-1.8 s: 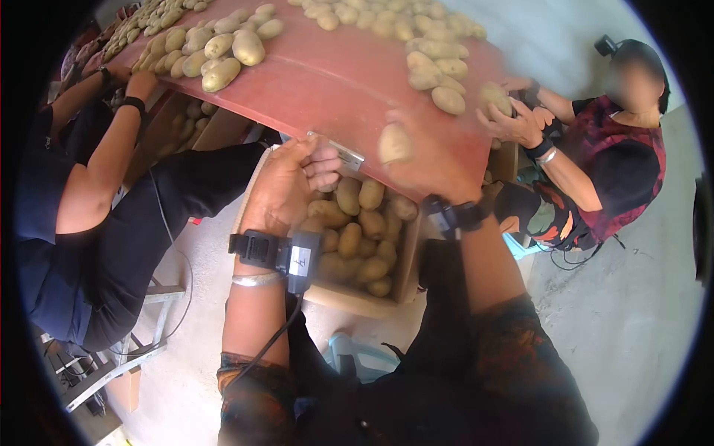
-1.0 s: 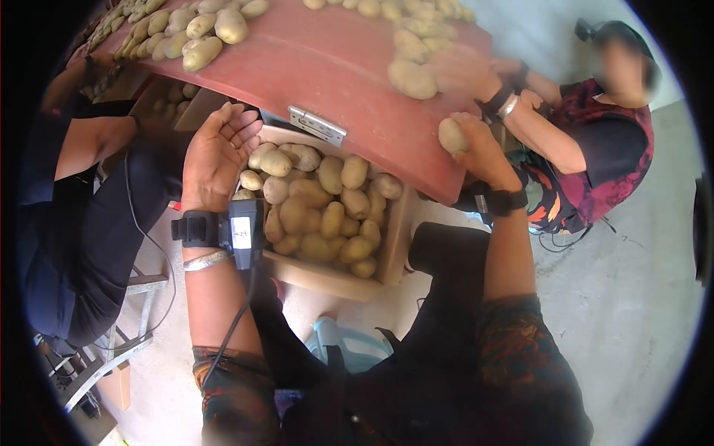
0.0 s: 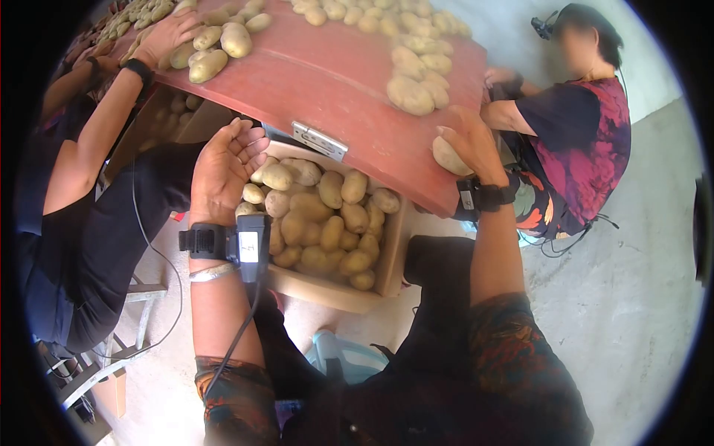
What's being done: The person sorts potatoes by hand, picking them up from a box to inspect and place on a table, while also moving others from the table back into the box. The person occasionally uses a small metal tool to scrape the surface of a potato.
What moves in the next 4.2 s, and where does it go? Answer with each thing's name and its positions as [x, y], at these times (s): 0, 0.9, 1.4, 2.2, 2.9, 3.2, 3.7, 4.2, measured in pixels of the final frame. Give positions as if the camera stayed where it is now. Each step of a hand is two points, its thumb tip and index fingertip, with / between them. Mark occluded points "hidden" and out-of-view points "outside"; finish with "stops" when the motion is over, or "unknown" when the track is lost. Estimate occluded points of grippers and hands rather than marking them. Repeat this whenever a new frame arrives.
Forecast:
large oval potato: [451, 155] [445, 141] stops
oval yellow potato: [411, 95] [398, 100] [388, 88] [453, 119] stops
left hand: [234, 121]/[249, 125] [212, 122]/[226, 125] [213, 120]/[227, 122] [226, 118]/[238, 121] [204, 121]/[218, 124] [196, 122]/[209, 124] [160, 138]/[172, 137] [178, 129]/[188, 130]
right hand: [443, 132]/[453, 107] [398, 95]/[410, 83] [395, 93]/[406, 72] [471, 127]/[469, 115] [420, 110]/[414, 102] [335, 199]/[335, 189] [341, 206]/[336, 200] [307, 200]/[295, 194]

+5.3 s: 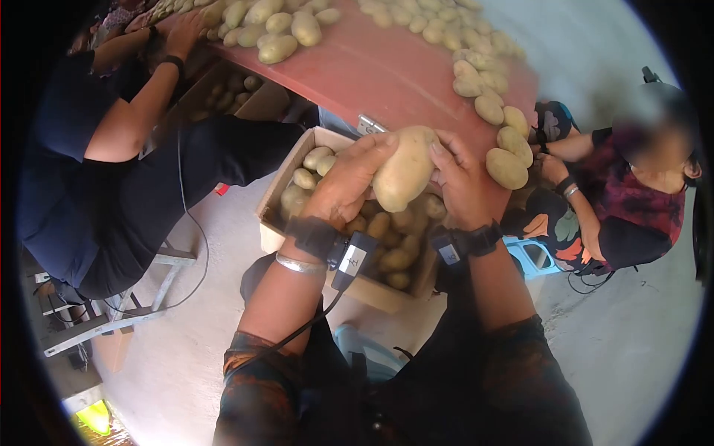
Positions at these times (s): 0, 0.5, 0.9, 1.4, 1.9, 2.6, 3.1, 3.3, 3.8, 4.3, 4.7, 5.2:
large long potato: [404, 167] [415, 163] [437, 166] [460, 173] [465, 171] [480, 179] stops
yellow potato with a pale scar: hidden hidden hidden hidden hidden hidden hidden hidden hidden [437, 130] [439, 146] [445, 144]
left hand: [393, 138]/[403, 142] [407, 136]/[417, 126] [419, 151]/[425, 138] [397, 135]/[405, 129] [234, 98]/[253, 95] [188, 109]/[209, 104] [181, 110]/[201, 106] [193, 106]/[218, 92] [201, 100]/[230, 88] [216, 98]/[241, 88] [205, 100]/[235, 86] [208, 103]/[232, 99]
right hand: [434, 144]/[423, 136] [451, 157]/[452, 128] [448, 180]/[463, 139] [470, 199]/[479, 169] [462, 183]/[469, 170] [375, 226]/[377, 214] [306, 218]/[293, 209] [293, 217]/[289, 214] [308, 222]/[303, 198] [437, 121]/[457, 105] [430, 122]/[436, 121] [390, 230]/[391, 213]

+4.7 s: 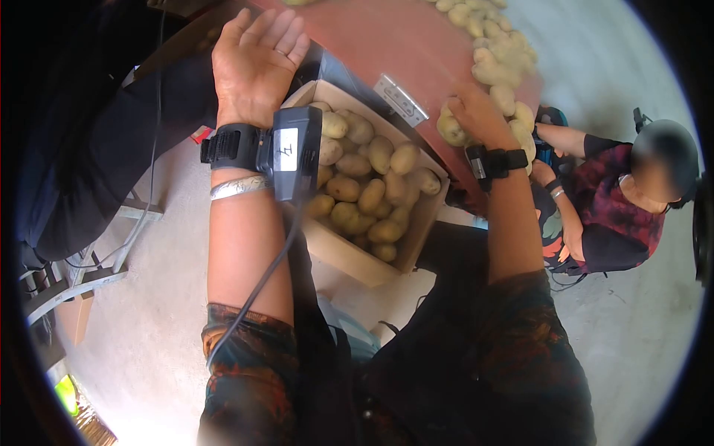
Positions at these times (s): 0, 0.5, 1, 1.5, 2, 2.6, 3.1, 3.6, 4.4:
plump greenish potato: hidden hidden hidden hidden [354, 188] [374, 129] [380, 118] [373, 110] [386, 113]
left hand: [242, 14]/[273, 12] [252, 12]/[277, 18] [284, 13]/[310, 16] [277, 18]/[302, 22] [312, 32]/[330, 40] [370, 92]/[381, 98] [370, 69]/[388, 81] [361, 57]/[381, 66] [369, 59]/[394, 72]
right hand: [452, 98]/[456, 99] [407, 192]/[408, 176] [347, 223]/[344, 217] [342, 230]/[339, 224] [360, 206]/[354, 174] [401, 129]/[422, 77] [393, 117]/[414, 66] [395, 126]/[427, 64] [403, 124]/[434, 66]

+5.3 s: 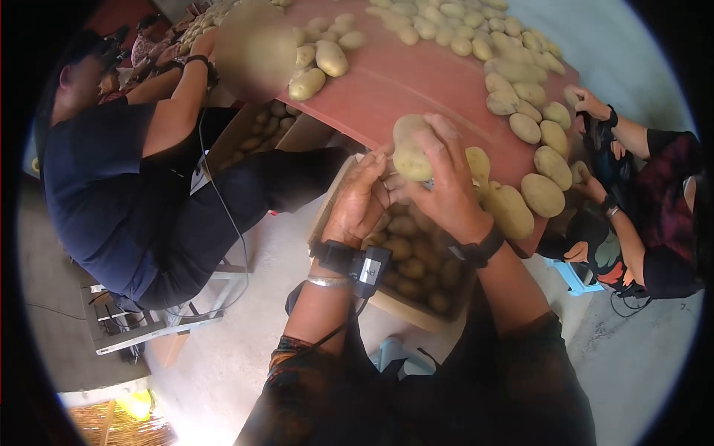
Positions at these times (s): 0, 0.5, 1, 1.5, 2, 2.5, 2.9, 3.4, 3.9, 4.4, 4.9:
plump greenish potato: [413, 147] [429, 147] [439, 147] [438, 148] [432, 149] stops
plump pale potato: hidden hidden hidden hidden hidden hidden hidden hidden [348, 186] [363, 157] [375, 146]
left hand: [376, 150]/[401, 146] [399, 159]/[410, 158] [420, 173]/[419, 155] [368, 147]/[365, 138] [284, 149]/[291, 145] [272, 151]/[280, 147] [277, 152]/[286, 147] [273, 153]/[285, 146] [282, 151]/[291, 147] [331, 146]/[342, 143] [336, 145]/[350, 142]
right hand: [410, 174]/[417, 128] [410, 184]/[405, 150] [430, 186]/[430, 168] [429, 183]/[427, 164] [406, 241]/[402, 234] [404, 201]/[409, 189] [395, 200]/[403, 178] [394, 200]/[403, 178] [358, 185]/[355, 169] [359, 183]/[366, 133] [366, 166]/[379, 116]

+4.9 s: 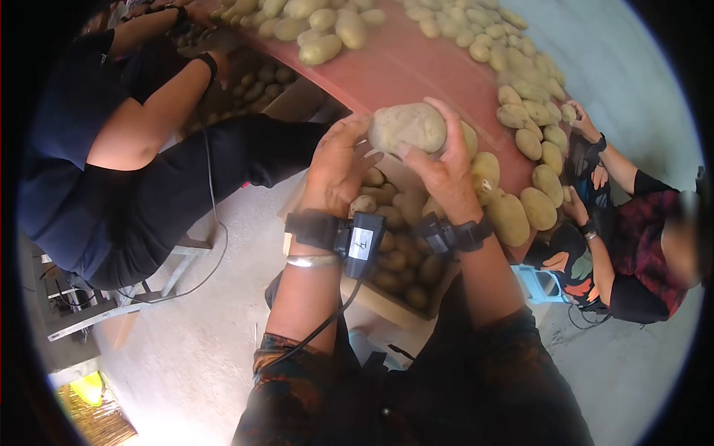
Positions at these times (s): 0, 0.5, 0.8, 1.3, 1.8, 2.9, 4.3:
plump pale potato: [407, 129] [419, 110] [412, 125] [420, 125] stops
oblong smooth potato: hidden hidden hidden hidden hidden [350, 165] [403, 77]
left hand: [361, 118]/[373, 118] [346, 114]/[359, 112] [330, 115]/[346, 113] [248, 114]/[264, 111] [234, 114]/[250, 110] [275, 104]/[295, 103] [295, 102]/[318, 114]
right hand: [402, 149]/[425, 100] [427, 121]/[413, 87] [422, 140]/[401, 113] [378, 172]/[375, 146] [394, 212]/[390, 199] [387, 163]/[369, 147] [395, 92]/[409, 50]

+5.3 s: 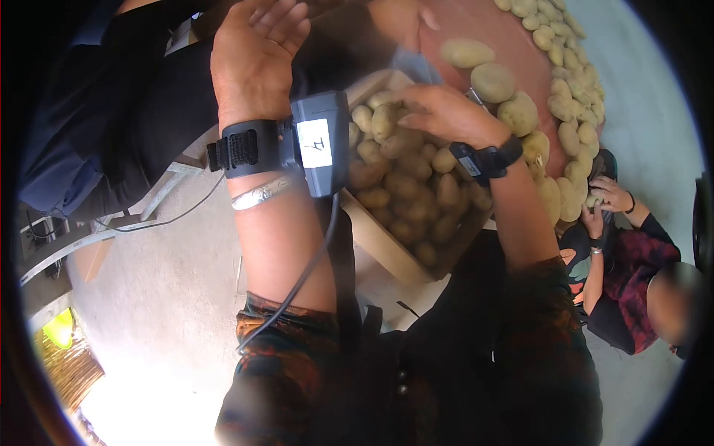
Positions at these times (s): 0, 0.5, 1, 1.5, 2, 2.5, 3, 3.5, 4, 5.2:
large pale tapered potato: hidden hidden hidden [395, 49] outside [446, 12] [445, 18] [445, 18] [445, 18] outside
left hand: [250, 2]/[270, 3] [243, 3]/[269, 1] outside outside/[347, 10] outside/[384, 12] unknown
right hand: [403, 119]/[395, 96] [337, 147]/[339, 130] [340, 158]/[334, 137] [437, 51]/[418, 32] [474, 3]/outside [456, 28]/outside [439, 38]/[442, 25] [373, 109]/[383, 100] [365, 125]/[377, 109] [424, 17]/outside

